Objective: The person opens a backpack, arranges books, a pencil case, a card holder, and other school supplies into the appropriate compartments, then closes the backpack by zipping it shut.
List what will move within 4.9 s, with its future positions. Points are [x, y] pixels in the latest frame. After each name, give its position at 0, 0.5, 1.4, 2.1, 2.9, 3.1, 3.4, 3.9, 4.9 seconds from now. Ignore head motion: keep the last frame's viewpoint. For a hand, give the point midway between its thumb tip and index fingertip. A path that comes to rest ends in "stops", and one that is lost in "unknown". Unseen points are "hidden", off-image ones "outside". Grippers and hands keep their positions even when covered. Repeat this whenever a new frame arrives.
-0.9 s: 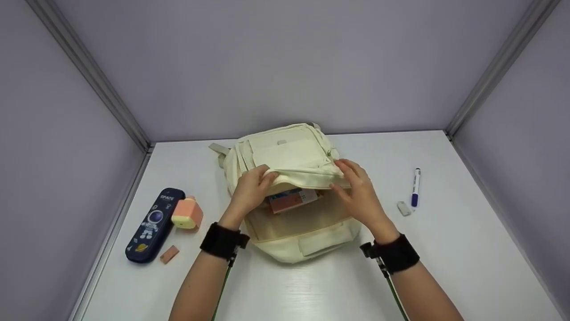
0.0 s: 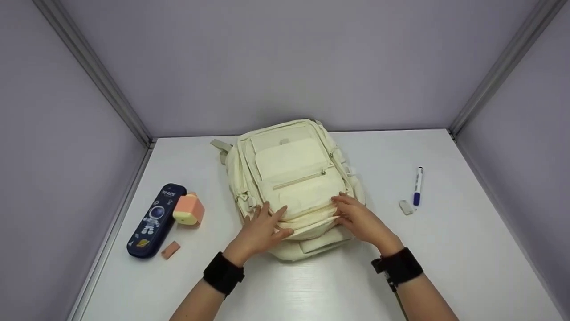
cream backpack: [295, 187] [298, 188] [304, 182] stops
left hand: [291, 216] [290, 222] [279, 201] [246, 169] [249, 177] [245, 180] [242, 179] [242, 183] [247, 185]
right hand: [336, 216] [336, 231] [314, 211] [314, 213] unknown

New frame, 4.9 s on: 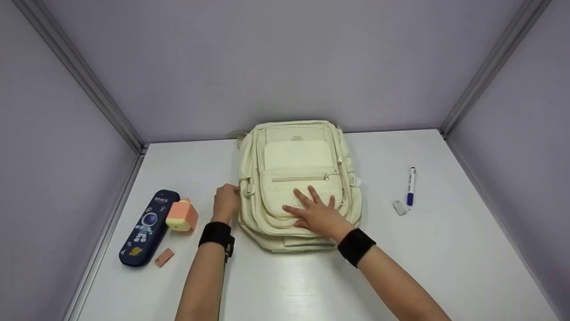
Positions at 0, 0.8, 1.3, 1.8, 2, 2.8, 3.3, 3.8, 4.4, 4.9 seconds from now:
left hand: [241, 189] [241, 209] [241, 218] [243, 228] [245, 233] [270, 243] [272, 238] [270, 231] [269, 229] [270, 222]

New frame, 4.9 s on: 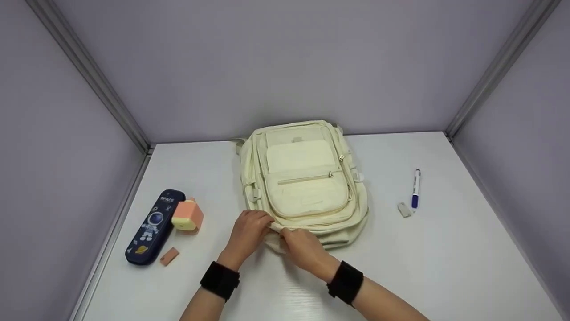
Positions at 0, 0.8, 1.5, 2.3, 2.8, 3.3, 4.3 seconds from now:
left hand: [274, 222] [273, 220] [272, 220] [262, 218] [316, 233] [317, 237] [318, 238]
right hand: [283, 238] [314, 242] [345, 235] [351, 228] [338, 244] [337, 249] [360, 219]

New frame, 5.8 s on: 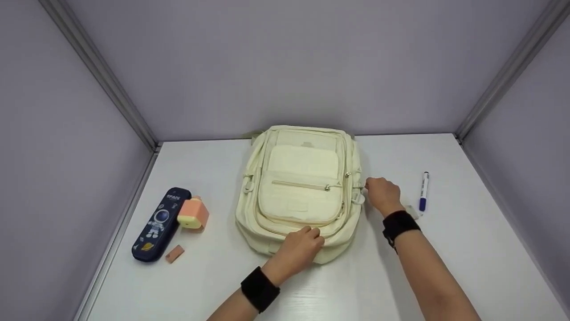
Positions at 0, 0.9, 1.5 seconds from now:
left hand: [321, 242] [306, 234] [310, 232]
right hand: [366, 186] [348, 173] [351, 176]

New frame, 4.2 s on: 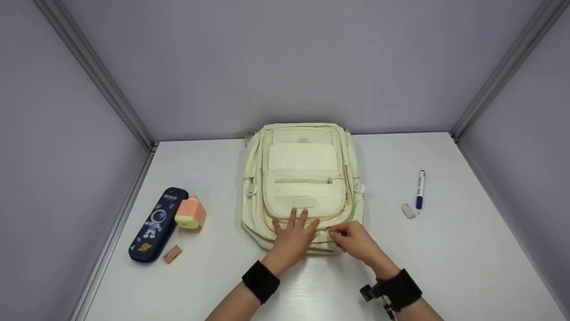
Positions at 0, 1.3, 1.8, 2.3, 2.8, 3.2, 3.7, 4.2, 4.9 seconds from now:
left hand: [318, 226] [325, 227] [314, 231] [289, 230] [268, 226] [260, 218] [264, 211] [259, 211] [254, 187]
right hand: [330, 234] [335, 223] [332, 225] [331, 223] [332, 222] [333, 220] [313, 220] [305, 225] [309, 220]

